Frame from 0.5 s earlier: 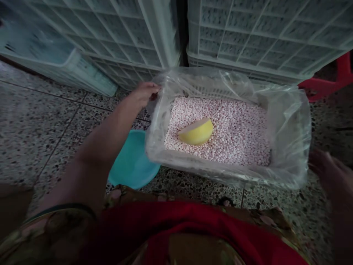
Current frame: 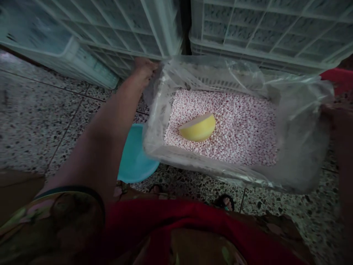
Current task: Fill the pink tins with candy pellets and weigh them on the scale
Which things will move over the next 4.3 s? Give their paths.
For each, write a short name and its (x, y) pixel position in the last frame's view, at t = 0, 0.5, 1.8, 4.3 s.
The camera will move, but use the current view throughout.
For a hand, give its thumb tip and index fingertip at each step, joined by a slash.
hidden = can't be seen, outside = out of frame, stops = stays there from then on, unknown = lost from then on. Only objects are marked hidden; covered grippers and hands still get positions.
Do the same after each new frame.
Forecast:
yellow scoop bowl: (198, 128) (188, 129) (206, 132) (127, 91)
left hand: (157, 63)/(156, 67) (203, 134)/(208, 137) (229, 129)/(223, 121) (153, 124)/(124, 73)

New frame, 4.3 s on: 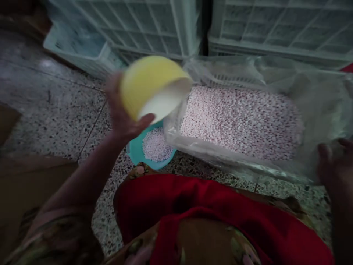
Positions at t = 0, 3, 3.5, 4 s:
yellow scoop bowl: (154, 88) (128, 138) (228, 105) hidden
left hand: (180, 114)/(158, 72) (138, 151)/(123, 144) (229, 118)/(228, 98) unknown

